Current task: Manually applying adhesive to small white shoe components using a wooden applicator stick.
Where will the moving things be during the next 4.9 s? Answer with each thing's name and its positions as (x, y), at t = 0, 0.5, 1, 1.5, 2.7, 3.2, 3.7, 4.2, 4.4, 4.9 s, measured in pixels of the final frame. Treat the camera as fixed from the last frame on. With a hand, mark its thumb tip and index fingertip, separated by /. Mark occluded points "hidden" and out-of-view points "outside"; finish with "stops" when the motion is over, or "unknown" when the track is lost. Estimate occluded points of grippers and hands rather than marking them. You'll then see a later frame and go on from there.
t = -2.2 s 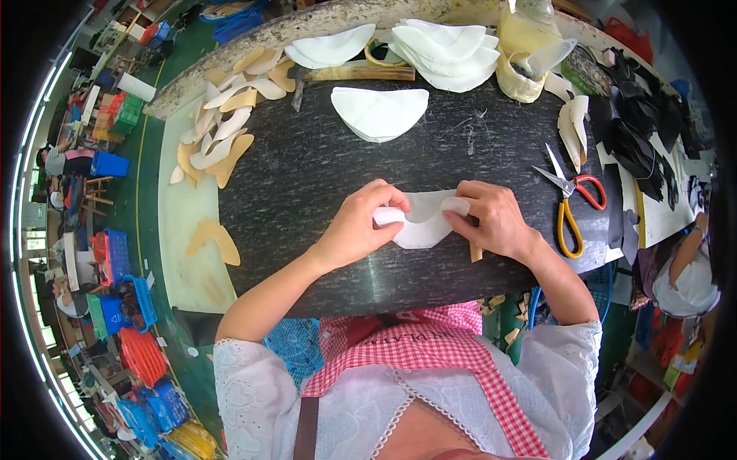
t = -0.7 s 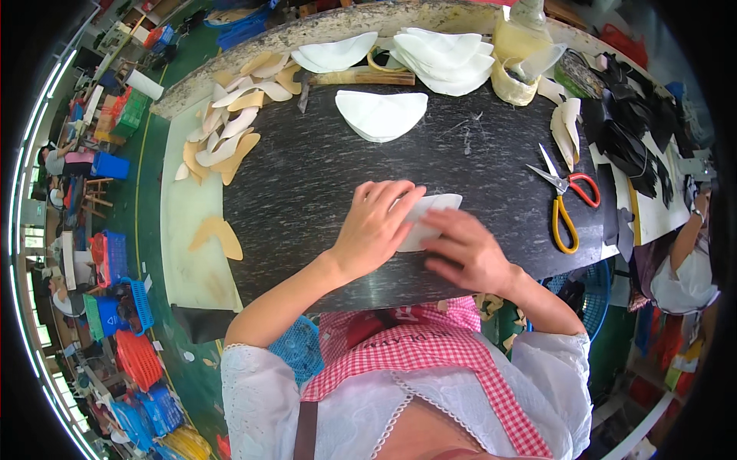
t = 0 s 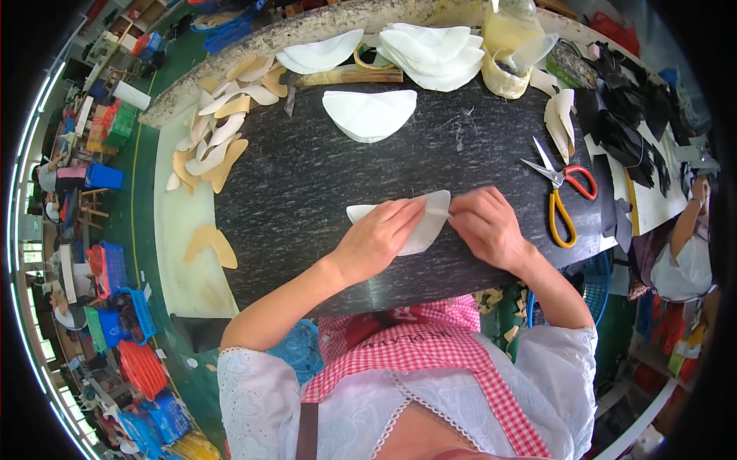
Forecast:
white half-moon fabric piece: (419, 223) (418, 222) (399, 216) (394, 217) (393, 208) (389, 220) stops
curved white adhesive strip: (210, 238) (210, 238) (210, 238) (210, 238) (221, 223) (292, 249) (378, 298) (296, 267) (301, 309) (376, 313)
tan backing paper: hidden hidden hidden hidden hidden hidden hidden (369, 267) (420, 287) hidden
left hand: (404, 233)/(421, 210) (407, 233)/(422, 208) (401, 250)/(425, 221) (410, 261)/(423, 234) (235, 246)/(240, 234) (359, 272)/(366, 252) (396, 310)/(365, 298) (266, 254)/(283, 238) (227, 280)/(234, 263) (383, 322)/(379, 285)
right hand: (456, 218)/(460, 213) (454, 200)/(463, 194) (443, 235)/(434, 207) (439, 240)/(424, 213) (429, 245)/(415, 238) (376, 276)/(391, 283) (394, 274)/(397, 274) (407, 267)/(403, 269) (415, 251)/(437, 254) (411, 320)/(418, 314)

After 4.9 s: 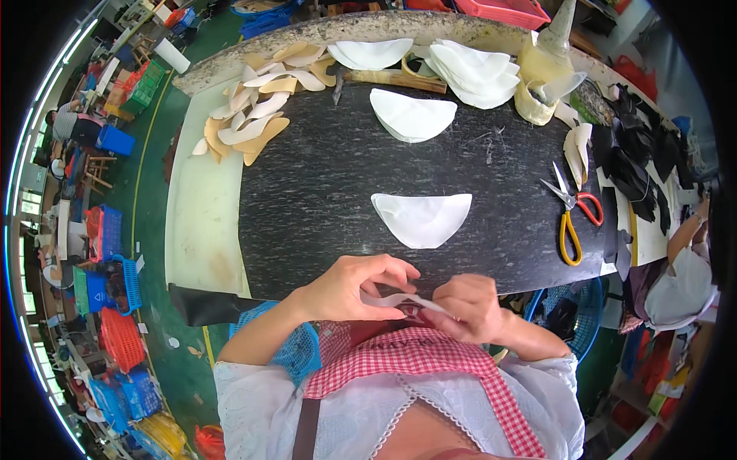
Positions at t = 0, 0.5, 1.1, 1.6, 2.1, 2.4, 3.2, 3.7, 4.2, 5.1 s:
white half-moon fabric piece: (421, 219) (421, 219) (430, 213) (429, 217) (424, 212) (421, 232) (477, 67) stops
white half-moon fabric piece: hidden hidden hidden hidden hidden hidden hidden hidden (414, 109) (404, 218)
curved white adhesive strip: (401, 300) (429, 233) (428, 230) (426, 233) (406, 231) (400, 247) hidden hidden hidden hidden
left hand: (406, 310)/(406, 273) (407, 233)/(413, 208) (413, 238)/(425, 212) (408, 241)/(424, 208) (391, 210)/(399, 183) (346, 192)/(348, 169) (389, 241)/(390, 233) (424, 177)/(437, 136) (420, 174)/(421, 128) (286, 91)/(296, 81)
right hand: (429, 314)/(437, 308) (458, 220)/(462, 212) (459, 216)/(479, 214) (443, 251)/(456, 246) (416, 260)/(403, 227) (420, 305)/(407, 254) (444, 126)/(440, 95) (436, 129)/(433, 128) (433, 139)/(431, 131) (428, 250)/(429, 240)

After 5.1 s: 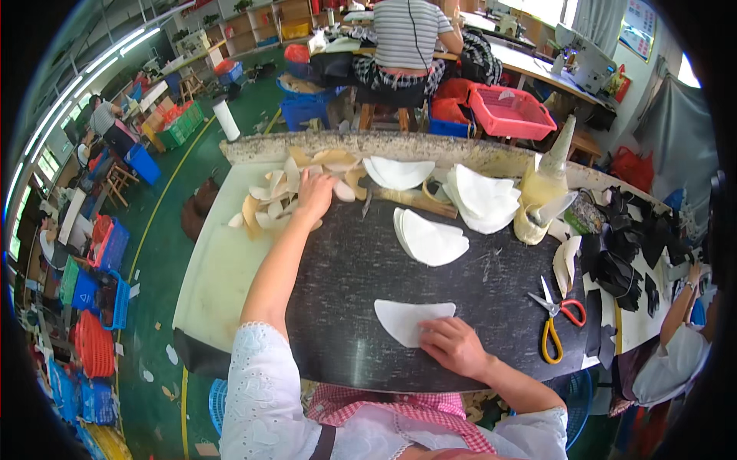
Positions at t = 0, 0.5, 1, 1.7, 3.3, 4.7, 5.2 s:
white half-moon fabric piece: (411, 321) (422, 327) (422, 327) (422, 327) (422, 327) (423, 320) (502, 296)
curved white adhesive strip: hidden (345, 293) (402, 300) (440, 328) (416, 392) (410, 333) hidden
curved white adhesive strip: hidden (341, 274) (398, 298) (306, 278) (306, 278) (306, 278) (300, 278)
left hand: (324, 188)/(334, 181) (340, 245)/(354, 258) (410, 339)/(432, 321) (384, 360)/(379, 338) (407, 387)/(420, 364) (389, 316)/(401, 281) (307, 307)/(310, 289)
right hand: (426, 349)/(429, 341) (420, 315)/(408, 304) (432, 325)/(434, 338) (424, 342)/(433, 352) (430, 408)/(440, 400) (419, 386)/(421, 337) (495, 338)/(492, 335)

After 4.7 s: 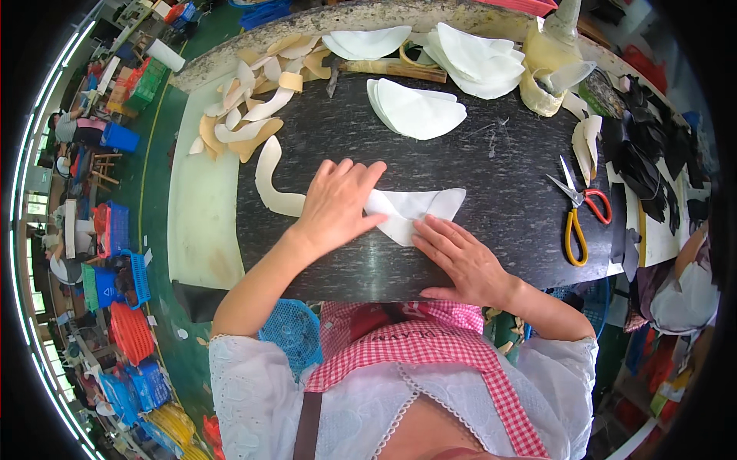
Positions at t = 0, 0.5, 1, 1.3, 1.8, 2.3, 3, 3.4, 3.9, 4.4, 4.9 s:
white half-moon fabric piece: (415, 214) (511, 179) (419, 227) (419, 227) (419, 227) (419, 227) (419, 227) (419, 227) (430, 230) (427, 232) (466, 38)
curved white adhesive strip: (268, 190) (264, 191) (324, 205) (386, 246) (360, 240) (298, 268) (423, 268) (427, 248) (423, 248) (409, 245) hidden
left hand: (377, 212)/(382, 169) (284, 221)/(282, 200) (358, 252)/(369, 237) (393, 314)/(384, 278) (322, 226)/(345, 210) (254, 269)/(287, 249) (393, 277)/(396, 242) (411, 250)/(415, 229) (412, 254)/(419, 230) (393, 217)/(398, 196) (329, 189)/(325, 186)
right hand: (423, 295)/(417, 234) (507, 234)/(502, 231) (387, 251)/(378, 262) (379, 290)/(390, 296) (453, 250)/(462, 268) (428, 320)/(420, 296) (454, 267)/(454, 252) (454, 237)/(454, 227) (438, 273)/(442, 249) (426, 293)/(420, 244) (477, 89)/(468, 68)

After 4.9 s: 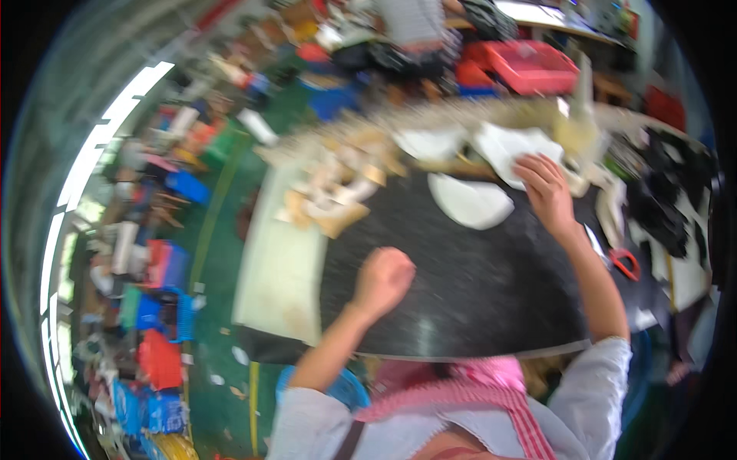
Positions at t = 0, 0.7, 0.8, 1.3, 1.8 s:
white half-moon fabric piece: hidden hidden (453, 203) (540, 165) (470, 305)
left hand: (411, 268)/(407, 265) (475, 250)/(488, 221) (469, 251)/(477, 218) (487, 248)/(492, 217) (401, 181)/(377, 150)
right hand: (527, 185)/(519, 169) (482, 220)/(476, 210) (466, 216)/(464, 210) (541, 173)/(537, 173) (486, 314)/(482, 311)

